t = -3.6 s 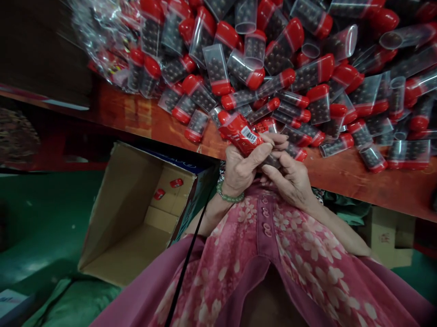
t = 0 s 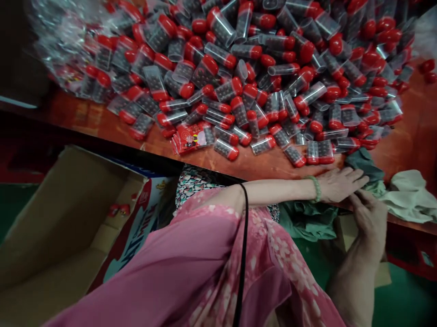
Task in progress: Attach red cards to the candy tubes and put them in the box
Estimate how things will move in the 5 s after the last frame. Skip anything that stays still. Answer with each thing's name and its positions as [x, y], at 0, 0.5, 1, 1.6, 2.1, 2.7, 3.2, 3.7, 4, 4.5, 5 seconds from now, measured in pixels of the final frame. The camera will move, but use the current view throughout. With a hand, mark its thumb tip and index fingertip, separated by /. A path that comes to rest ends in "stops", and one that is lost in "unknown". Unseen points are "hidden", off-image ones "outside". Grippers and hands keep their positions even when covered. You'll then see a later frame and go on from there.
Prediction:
red-capped clear candy tube: [226, 150] [226, 150] [226, 150] [224, 154] [235, 148] [234, 149] [223, 144] [217, 158] [210, 164] [205, 160] [212, 159]
red printed card sleeve: [191, 139] [191, 139] [191, 139] [191, 139] [187, 135] [187, 138] [182, 151] [187, 161] [193, 168] [195, 168] [198, 177]
left hand: [353, 194]/[367, 180] [375, 185]/[364, 187] [223, 157]/[217, 136] [201, 146]/[206, 138] [201, 142]/[198, 142] [189, 139]/[193, 144] [194, 154]/[191, 154] [202, 164]/[201, 163] [205, 169]/[204, 169] [208, 174]/[214, 171] [208, 163]/[224, 159]

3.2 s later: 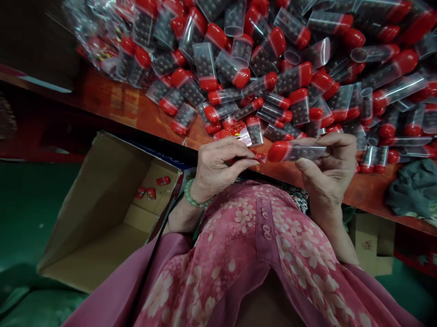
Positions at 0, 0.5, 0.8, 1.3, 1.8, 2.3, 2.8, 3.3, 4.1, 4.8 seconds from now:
red-capped clear candy tube: [297, 152] [280, 165] [275, 172] [272, 168] [272, 164] [273, 163] [270, 170] [275, 173] [260, 165] [252, 152]
red printed card sleeve: [251, 158] [249, 166] [251, 172] [252, 172] [254, 181] [254, 176] [254, 180] [254, 175] [237, 154] [235, 129]
left hand: [260, 161]/[256, 160] [265, 171]/[258, 166] [262, 174]/[259, 172] [267, 180]/[268, 175] [269, 168]/[274, 160] [272, 176]/[266, 182] [273, 178]/[263, 184] [271, 184]/[263, 180] [254, 156]/[258, 143] [245, 141]/[265, 146]
right hand: [297, 158]/[310, 140] [281, 172]/[286, 159] [277, 179]/[272, 170] [270, 173]/[265, 165] [273, 158]/[275, 150] [275, 164]/[277, 152] [270, 171]/[276, 159] [273, 177]/[285, 167] [259, 171]/[257, 171] [252, 163]/[248, 165]

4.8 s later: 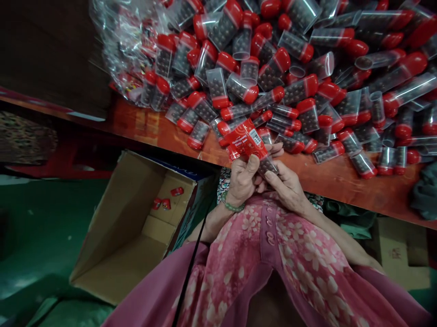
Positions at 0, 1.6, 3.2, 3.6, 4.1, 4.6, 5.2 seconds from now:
red printed card sleeve: [247, 141] [255, 152] [165, 190] stops
red-capped clear candy tube: [264, 137] [264, 137] [264, 137] [264, 137] [267, 141] [278, 137] [284, 144]
red printed card sleeve: [243, 148] [243, 148] [243, 148] [243, 148] [249, 147] [249, 145] [252, 150]
right hand: [265, 173]/[261, 174] [258, 171]/[256, 168] [262, 159]/[252, 156] [259, 159]/[251, 156] [263, 163]/[264, 143] [283, 147]/[274, 137] [289, 152]/[284, 137]

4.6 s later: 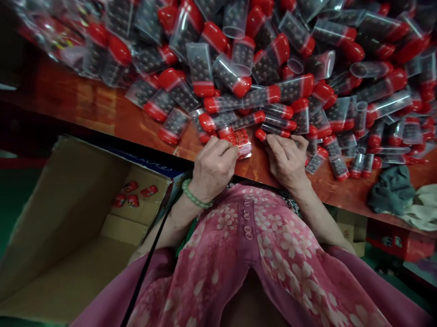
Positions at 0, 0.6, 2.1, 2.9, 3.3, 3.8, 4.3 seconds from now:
red-capped clear candy tube: [269, 138] [278, 148] [258, 148] [266, 171] [265, 176] [271, 185] [269, 179]
red printed card sleeve: [239, 144] [244, 150] [233, 153] [227, 179] [236, 179] [242, 188] [240, 184]
left hand: [241, 152]/[240, 154] [242, 153]/[243, 154] [228, 158]/[229, 160] [245, 172]/[241, 173] [249, 175]/[245, 177] [253, 183]/[252, 185] [253, 178]/[250, 177]
right hand: [273, 149]/[265, 138] [281, 157]/[280, 143] [263, 156]/[256, 141] [270, 179]/[260, 164] [272, 181]/[261, 169] [274, 188]/[260, 183] [272, 182]/[261, 178]

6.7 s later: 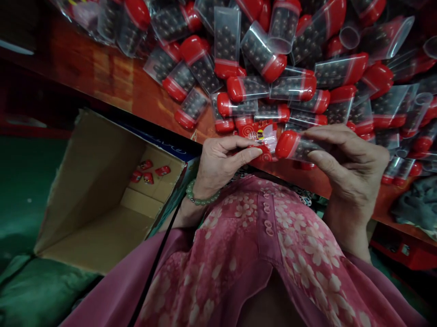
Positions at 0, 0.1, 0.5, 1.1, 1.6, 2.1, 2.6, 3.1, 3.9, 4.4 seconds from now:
red-capped clear candy tube: [300, 147] [310, 147] [331, 148] [321, 167] [331, 174] [305, 181] [294, 187] [297, 187] [286, 187] [285, 185]
red printed card sleeve: [259, 153] [260, 156] [265, 148] [275, 177] [277, 183] [273, 180] [270, 183] [266, 185] [263, 184] [260, 183]
left hand: [264, 151]/[259, 148] [265, 155]/[259, 150] [274, 150]/[270, 151] [287, 182]/[277, 187] [282, 191]/[270, 185] [277, 184]/[270, 183] [272, 184]/[267, 184] [274, 186]/[268, 184] [273, 188]/[269, 185] [278, 192]/[270, 192]
right hand: [306, 157]/[297, 136] [314, 153]/[319, 116] [306, 166]/[311, 146] [282, 171]/[296, 166] [304, 185]/[307, 169] [299, 190]/[289, 177] [287, 192]/[285, 184] [290, 195]/[280, 184] [279, 194]/[272, 190] [277, 183]/[269, 181]

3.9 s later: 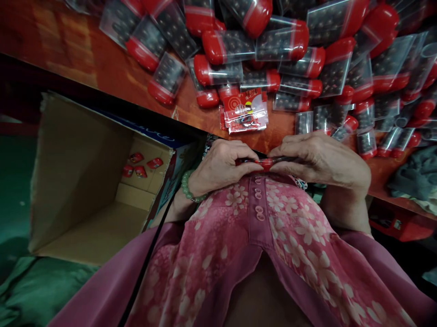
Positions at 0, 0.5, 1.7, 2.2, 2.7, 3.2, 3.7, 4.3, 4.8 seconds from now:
red-capped clear candy tube: [279, 163] [277, 161] [289, 155] [312, 138] [315, 121] [294, 126] [300, 121] [290, 121] [263, 134]
red printed card sleeve: [254, 163] [251, 162] [257, 149] [281, 113] [299, 89] [285, 76] [279, 89] [275, 104] [250, 123]
left hand: [265, 166]/[261, 164] [269, 169]/[263, 172] [266, 160]/[268, 153] [299, 133]/[286, 146] [301, 112]/[300, 122] [317, 91]/[304, 102] [317, 103]/[307, 102] [299, 110]/[309, 119] [269, 134]/[282, 145]
right hand: [270, 170]/[264, 169] [268, 159]/[260, 160] [277, 152]/[272, 143] [302, 135]/[304, 121] [312, 117]/[314, 104] [296, 137]/[295, 124] [294, 139]/[298, 126] [288, 135]/[299, 123] [254, 150]/[275, 143]

